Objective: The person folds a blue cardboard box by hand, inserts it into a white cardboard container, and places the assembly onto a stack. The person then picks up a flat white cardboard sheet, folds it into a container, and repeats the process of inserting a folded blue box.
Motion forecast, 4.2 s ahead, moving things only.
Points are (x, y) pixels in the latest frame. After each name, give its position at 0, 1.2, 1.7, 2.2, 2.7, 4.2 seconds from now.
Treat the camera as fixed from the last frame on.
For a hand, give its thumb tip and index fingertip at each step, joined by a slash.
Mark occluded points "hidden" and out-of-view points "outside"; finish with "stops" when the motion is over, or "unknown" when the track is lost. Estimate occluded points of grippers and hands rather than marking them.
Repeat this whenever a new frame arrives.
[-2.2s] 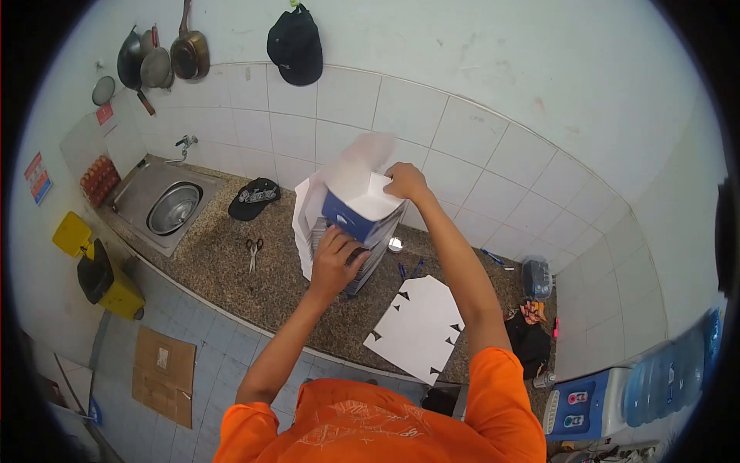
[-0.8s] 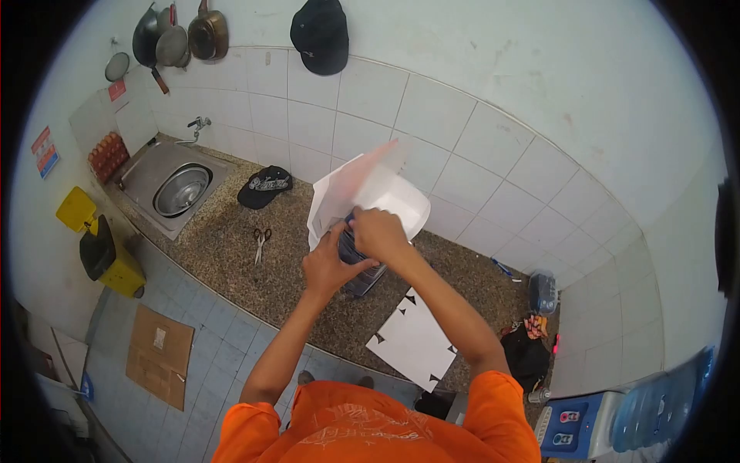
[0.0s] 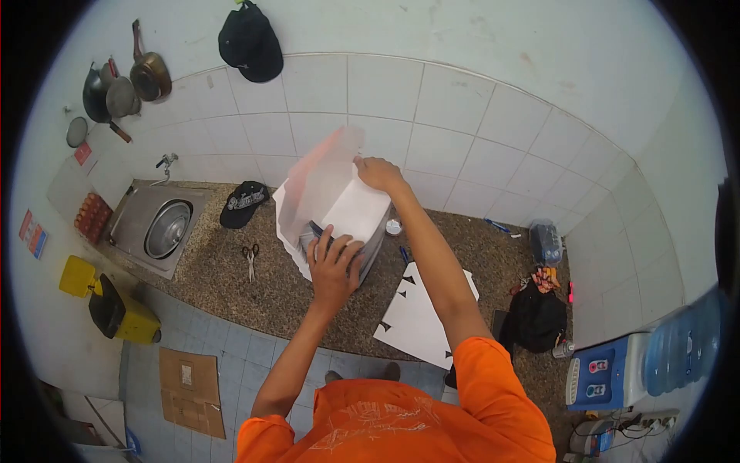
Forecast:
blue and white cardboard food box: (419, 317) (442, 305) (462, 293) (474, 298) (493, 299) (427, 328)
left hand: (360, 257)/(359, 245) (402, 309)/(406, 308) (447, 326)/(444, 312) (463, 305)/(465, 304) (477, 313)/(483, 319) (360, 327)/(393, 292)
right hand: (356, 159)/(363, 169) (422, 360)/(431, 345) (414, 358)/(434, 324) (466, 341)/(474, 326) (478, 329)/(492, 311) (439, 338)/(465, 320)

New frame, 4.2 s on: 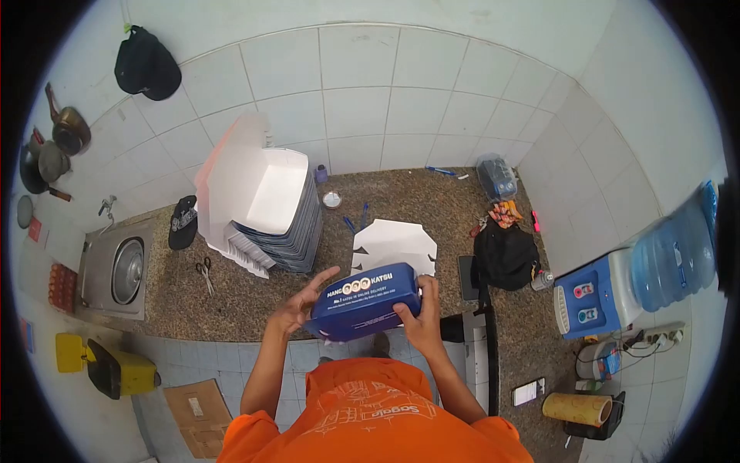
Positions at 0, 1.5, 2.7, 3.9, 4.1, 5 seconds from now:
blue and white cardboard food box: (365, 301) (385, 308) (382, 258) (312, 240) (298, 200) (258, 190)
left hand: (301, 316)/(334, 268) (367, 304)/(373, 309) (377, 264)/(393, 272) (336, 291)/(269, 218) (296, 254)/(265, 218) (263, 239)/(239, 233)
right hand: (392, 305)/(415, 279) (381, 297)/(377, 278) (392, 271)/(405, 272) (317, 239)/(313, 231) (281, 171)/(279, 156) (269, 237)/(275, 226)

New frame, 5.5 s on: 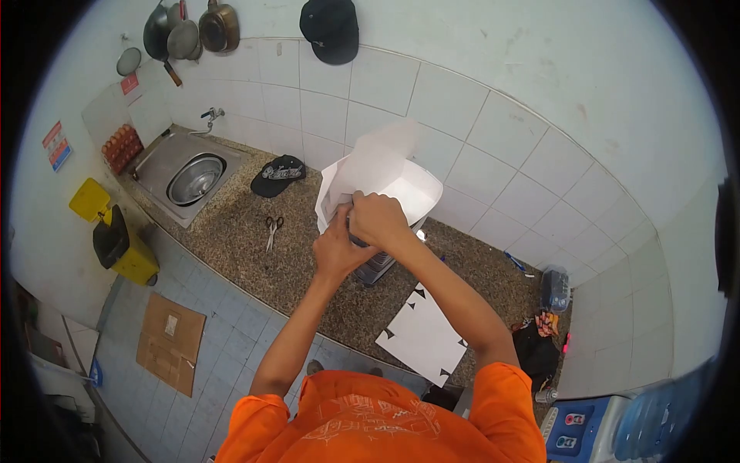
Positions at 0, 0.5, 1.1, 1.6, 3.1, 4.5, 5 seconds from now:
blue and white cardboard food box: (422, 336) (422, 336) (422, 336) (422, 336) (473, 302) (483, 300) (472, 301)
left hand: (384, 243)/(351, 205) (397, 246)/(396, 230) (402, 245)/(406, 233) (407, 262)/(412, 250) (440, 328)/(433, 311) (483, 314)/(488, 325) (483, 329)/(484, 330)
right hand: (352, 211)/(362, 208) (409, 156)/(414, 164) (417, 170)/(415, 169) (407, 368)/(413, 338) (434, 348)/(450, 333) (473, 343)/(484, 331) (480, 343)/(481, 332)

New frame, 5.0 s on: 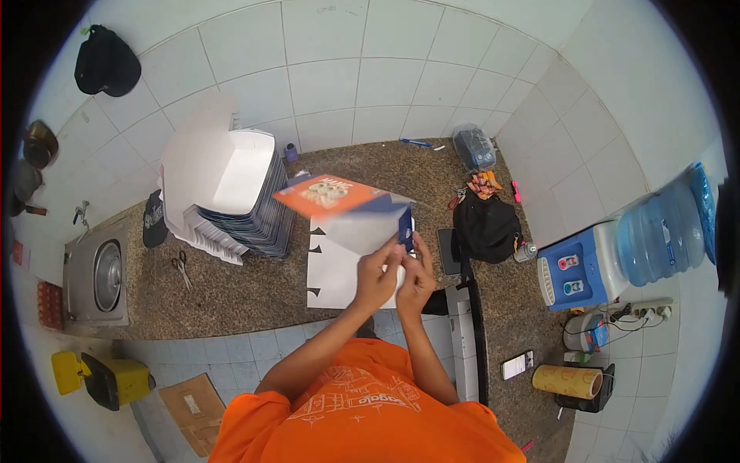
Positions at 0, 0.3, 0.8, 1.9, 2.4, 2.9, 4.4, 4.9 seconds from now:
blue and white cardboard food box: (370, 222) (370, 320) (334, 310) (332, 316) (315, 293) (331, 237) (253, 202) (227, 167)
left hand: (397, 246)/(402, 244) (357, 295)/(365, 291) (331, 292)/(324, 268) (321, 311)/(332, 318) (304, 279)/(310, 274) (327, 233)/(342, 245) (301, 262)/(231, 203) (243, 227)/(231, 221)
right hand: (407, 259)/(401, 247) (400, 276)/(398, 271) (333, 320)/(333, 295) (328, 300)/(324, 288) (345, 291)/(345, 283) (354, 271)/(354, 259) (273, 204)/(264, 197) (228, 137)/(222, 127)

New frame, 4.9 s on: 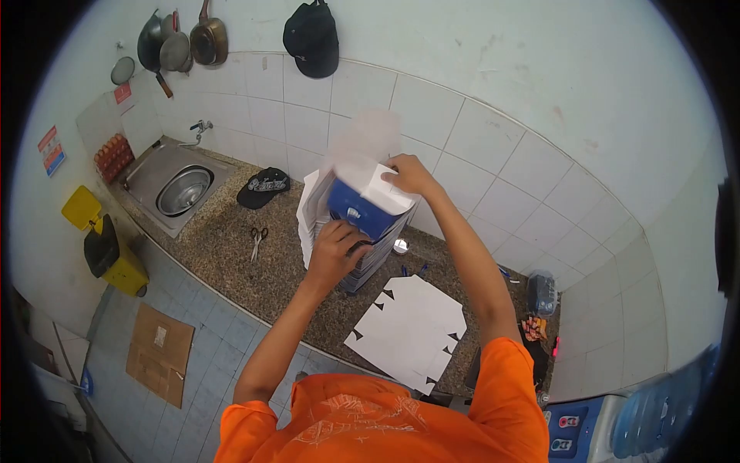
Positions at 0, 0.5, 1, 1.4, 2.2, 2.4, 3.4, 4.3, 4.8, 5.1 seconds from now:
blue and white cardboard food box: (369, 198) (371, 198) (369, 201) (365, 197) (376, 205) (372, 209) (381, 207) stops
blue and white cardboard food box: (407, 332) (407, 332) (407, 332) (407, 332) (407, 332) (407, 332) (428, 322) (471, 331) (471, 307) (474, 310)
left hand: (366, 249)/(363, 239) (366, 244)/(357, 242) (367, 247)/(349, 227) (363, 247)/(332, 217) (362, 249)/(338, 215) (375, 259)/(381, 233) (371, 309)/(374, 308) (442, 319)/(443, 317) (461, 320)/(467, 323) (462, 332)/(466, 344)
right hand: (385, 178)/(383, 167) (390, 173)/(396, 164) (359, 216)/(367, 213) (340, 208)/(349, 203) (344, 206)/(352, 207) (398, 165)/(400, 165) (436, 355)/(430, 346) (420, 367)/(437, 344) (466, 347)/(477, 332) (460, 349)/(475, 335)

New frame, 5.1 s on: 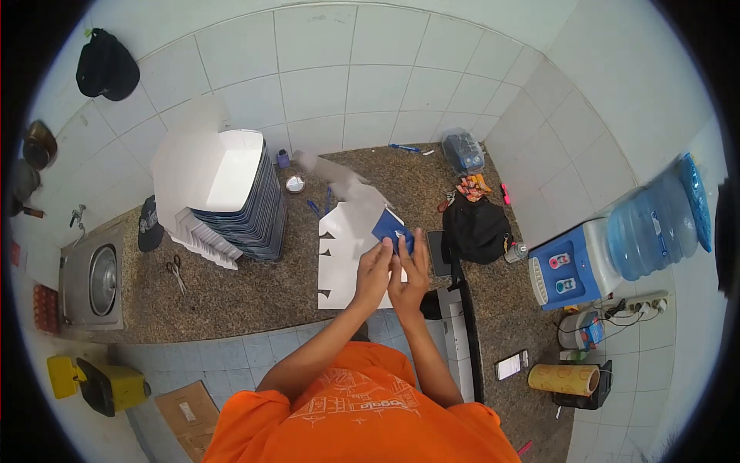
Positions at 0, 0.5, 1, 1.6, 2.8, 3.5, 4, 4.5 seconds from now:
blue and white cardboard food box: (376, 220) (355, 326) (331, 314) (339, 313) (320, 233) (352, 273) (334, 268) (289, 192)
left hand: (386, 241)/(399, 250) (345, 306)/(351, 300) (318, 286)/(317, 269) (328, 334)/(335, 330) (335, 251)/(343, 247) (316, 263)/(329, 223) (325, 302)/(319, 246) (282, 242)/(215, 183)
right hand: (397, 259)/(403, 238) (365, 309)/(361, 298) (327, 328)/(335, 292) (338, 288)/(330, 275) (353, 262)/(355, 241) (389, 269)/(403, 243) (393, 210)/(395, 197) (264, 182)/(255, 164)

